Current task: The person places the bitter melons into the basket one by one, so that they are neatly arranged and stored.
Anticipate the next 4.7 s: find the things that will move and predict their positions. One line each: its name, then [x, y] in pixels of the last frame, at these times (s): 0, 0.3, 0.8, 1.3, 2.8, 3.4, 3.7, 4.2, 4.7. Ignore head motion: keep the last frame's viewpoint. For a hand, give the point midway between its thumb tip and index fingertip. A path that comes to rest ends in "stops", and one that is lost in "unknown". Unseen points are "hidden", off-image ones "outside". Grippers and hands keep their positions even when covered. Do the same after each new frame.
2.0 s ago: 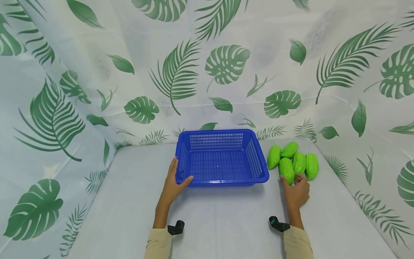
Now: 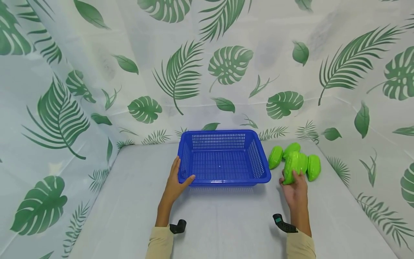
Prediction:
green bitter melon: [292, 167] [291, 166] [290, 158] [276, 145] [209, 146] [200, 153] [198, 156] [197, 159] [195, 159]
right hand: [300, 167] [299, 165] [297, 159] [284, 147] [218, 146] [209, 153] [207, 154] [205, 158] [204, 158]

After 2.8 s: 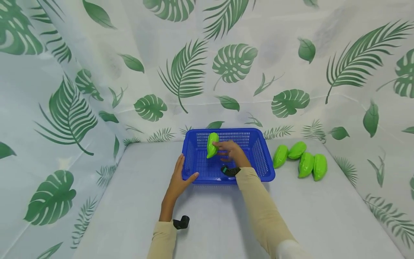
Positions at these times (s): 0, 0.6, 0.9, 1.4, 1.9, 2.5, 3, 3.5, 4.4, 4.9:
green bitter melon: [213, 145] [204, 151] [202, 154] [201, 157] stops
right hand: [223, 144] [213, 151] [211, 153] [209, 156] [208, 156] [207, 158] [207, 158] [207, 158] [210, 157] [217, 146]

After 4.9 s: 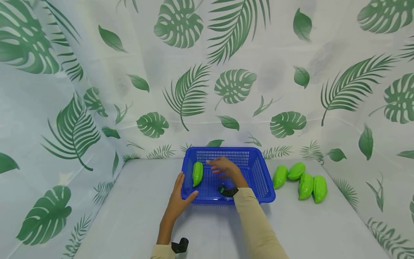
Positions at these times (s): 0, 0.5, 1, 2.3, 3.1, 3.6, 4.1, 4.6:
right hand: [217, 162] [239, 155] [281, 162] [326, 198] [325, 191] [331, 189] stops

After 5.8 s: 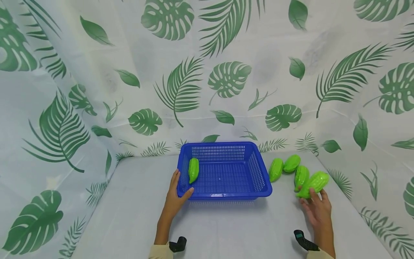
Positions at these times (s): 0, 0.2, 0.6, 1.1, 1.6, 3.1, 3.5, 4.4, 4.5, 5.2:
green bitter melon: [314, 185] [308, 185] [299, 183] [288, 168] [263, 154] [209, 163] [204, 165] [204, 167] stops
right hand: [319, 187] [312, 186] [308, 182] [301, 165] [276, 149] [217, 157] [213, 159] [212, 161] stops

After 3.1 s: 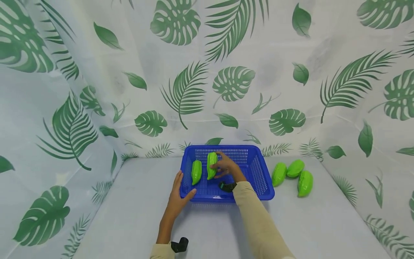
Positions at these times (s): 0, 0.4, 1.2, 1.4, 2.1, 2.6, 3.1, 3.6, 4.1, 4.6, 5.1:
right hand: [220, 160] [216, 161] [215, 164] [215, 164] [215, 166] [216, 166] [215, 167] [217, 166] [221, 164] [227, 155] [241, 145]

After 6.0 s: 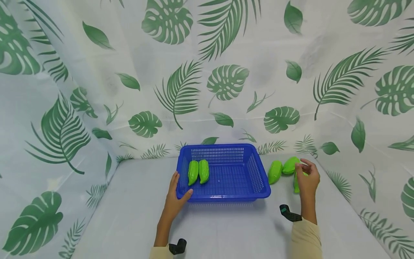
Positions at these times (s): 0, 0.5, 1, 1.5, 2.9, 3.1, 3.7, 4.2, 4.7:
green bitter melon: [299, 181] [299, 181] [301, 179] [301, 178] [311, 177] [310, 177] [308, 176] [299, 166] [282, 152]
right hand: [305, 160] [314, 179] [309, 181] [309, 179] [315, 180] [314, 179] [318, 172] [309, 162] [292, 149]

